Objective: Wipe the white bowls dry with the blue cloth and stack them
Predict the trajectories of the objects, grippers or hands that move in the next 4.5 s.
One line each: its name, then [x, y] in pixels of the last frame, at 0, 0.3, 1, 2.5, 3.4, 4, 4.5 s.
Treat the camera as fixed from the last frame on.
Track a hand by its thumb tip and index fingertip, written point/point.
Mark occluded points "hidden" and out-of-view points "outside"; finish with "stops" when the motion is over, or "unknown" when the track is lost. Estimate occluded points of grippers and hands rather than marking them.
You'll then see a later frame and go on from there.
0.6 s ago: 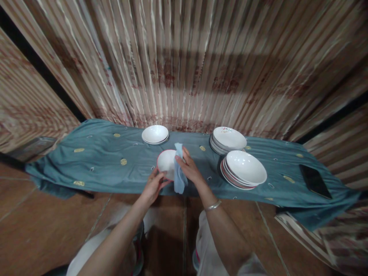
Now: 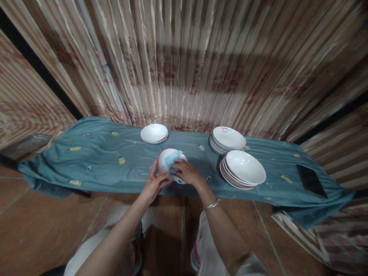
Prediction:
blue cloth: [174, 163] [177, 155] [166, 166] [171, 170] [167, 155] [178, 176] [195, 168]
right hand: [177, 173]/[171, 169] [179, 163]/[175, 158] [167, 170]/[165, 174] [170, 171]/[175, 177] [168, 163]/[164, 158] [174, 170]/[181, 178] [195, 162]/[196, 166]

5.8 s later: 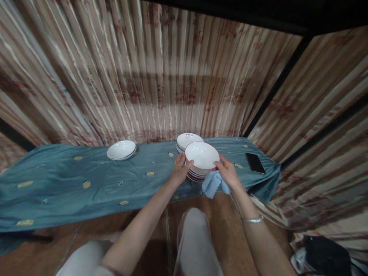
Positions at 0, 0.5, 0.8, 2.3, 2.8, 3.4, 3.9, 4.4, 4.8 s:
blue cloth: [213, 184] [217, 187] [218, 187] [137, 174] [138, 169] [135, 164] [151, 193] [147, 175] [144, 174]
white bowl with red rim: [202, 157] [203, 162] stops
white bowl with red flowers: [121, 150] [121, 150] [121, 150] [121, 150] [121, 151] [120, 148] [131, 174] [145, 177] [142, 175]
left hand: [191, 162]/[189, 153] [192, 164]/[188, 157] [191, 164]/[186, 158] [114, 163]/[107, 161] [119, 163]/[112, 160] [114, 166]/[111, 164] [128, 184]/[125, 176] [139, 184]/[137, 175] [138, 180]/[137, 174]
right hand: [215, 162]/[213, 156] [216, 166]/[211, 163] [214, 168]/[212, 166] [134, 157]/[135, 160] [132, 154]/[135, 153] [134, 150]/[135, 150] [147, 171]/[150, 169] [152, 163]/[150, 160] [149, 171]/[145, 167]

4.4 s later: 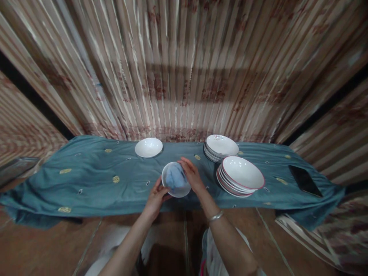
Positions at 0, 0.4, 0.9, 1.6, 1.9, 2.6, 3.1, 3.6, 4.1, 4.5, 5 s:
blue cloth: [177, 177] [173, 176] [168, 180] [180, 181] [179, 173] [169, 184] [179, 187] [172, 178] [171, 171] [182, 176] [175, 188]
left hand: [170, 187]/[165, 175] [169, 182]/[165, 173] [171, 184]/[163, 172] [171, 184]/[162, 173] [171, 185]/[161, 173] [170, 187]/[162, 173] [169, 184]/[163, 172] [169, 185]/[164, 172] [170, 185]/[164, 172] [169, 183]/[163, 172] [168, 180]/[164, 171]
right hand: [182, 164]/[179, 160] [180, 173]/[175, 168] [170, 179]/[163, 170] [182, 184]/[177, 186] [184, 174]/[178, 173] [169, 182]/[164, 182] [177, 185]/[177, 191] [173, 176]/[167, 173] [173, 175]/[167, 166] [184, 180]/[178, 179] [175, 186]/[166, 182]

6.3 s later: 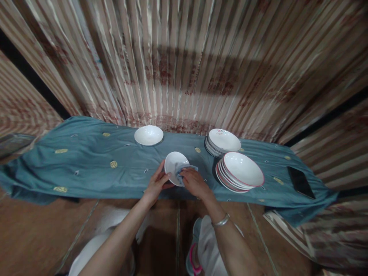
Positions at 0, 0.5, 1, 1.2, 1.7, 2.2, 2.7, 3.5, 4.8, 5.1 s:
blue cloth: [182, 171] [173, 178] [182, 166] [182, 171] [178, 188] [169, 173] [177, 156] [183, 177] [171, 166] [168, 173]
right hand: [184, 178]/[177, 177] [174, 178]/[165, 171] [180, 174]/[174, 166] [183, 176]/[177, 173] [175, 182]/[169, 179] [170, 172]/[166, 159] [177, 167]/[174, 151] [186, 178]/[181, 180] [173, 162]/[171, 161] [169, 168]/[167, 166]

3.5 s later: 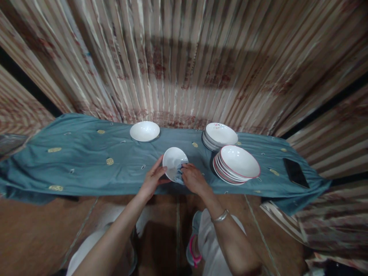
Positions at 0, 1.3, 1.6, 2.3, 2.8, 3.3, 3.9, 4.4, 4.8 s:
blue cloth: [180, 172] [167, 161] [165, 168] [179, 181] [171, 168] [168, 170] [180, 189] [172, 166] [170, 162]
left hand: [168, 167]/[163, 156] [169, 170]/[165, 157] [169, 173]/[166, 159] [166, 167]/[162, 157] [167, 168]/[164, 157] [170, 173]/[166, 158] [168, 170]/[163, 157] [169, 170]/[164, 157] [171, 176]/[166, 159]
right hand: [183, 173]/[179, 175] [170, 157]/[167, 157] [166, 163]/[164, 162] [176, 176]/[175, 178] [174, 162]/[171, 160] [166, 165]/[166, 162] [174, 181]/[172, 183] [172, 164]/[169, 159] [163, 166]/[163, 159]

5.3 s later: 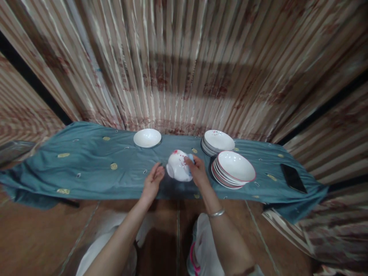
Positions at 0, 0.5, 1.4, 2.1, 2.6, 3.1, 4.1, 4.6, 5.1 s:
blue cloth: [190, 163] [192, 163] [179, 155] [187, 156] [174, 155] [179, 157] [192, 160] [186, 156] [178, 159]
white bowl with red flowers: [179, 166] [173, 172] [171, 172] [175, 172] [175, 173] [172, 170] [178, 168] [179, 173] [177, 175]
left hand: [164, 170]/[161, 163] [159, 166]/[163, 167] [163, 167]/[163, 169] [165, 169]/[166, 170] [172, 169]/[172, 170] [168, 167]/[168, 168] [168, 166]/[172, 167] [173, 167]/[172, 169] [174, 170]/[173, 171]
right hand: [184, 157]/[185, 163] [187, 156]/[185, 161] [176, 162]/[172, 155] [186, 152]/[186, 161] [178, 154]/[172, 152] [182, 159]/[176, 152] [193, 152]/[194, 162] [189, 152]/[187, 160] [177, 168]/[171, 159]

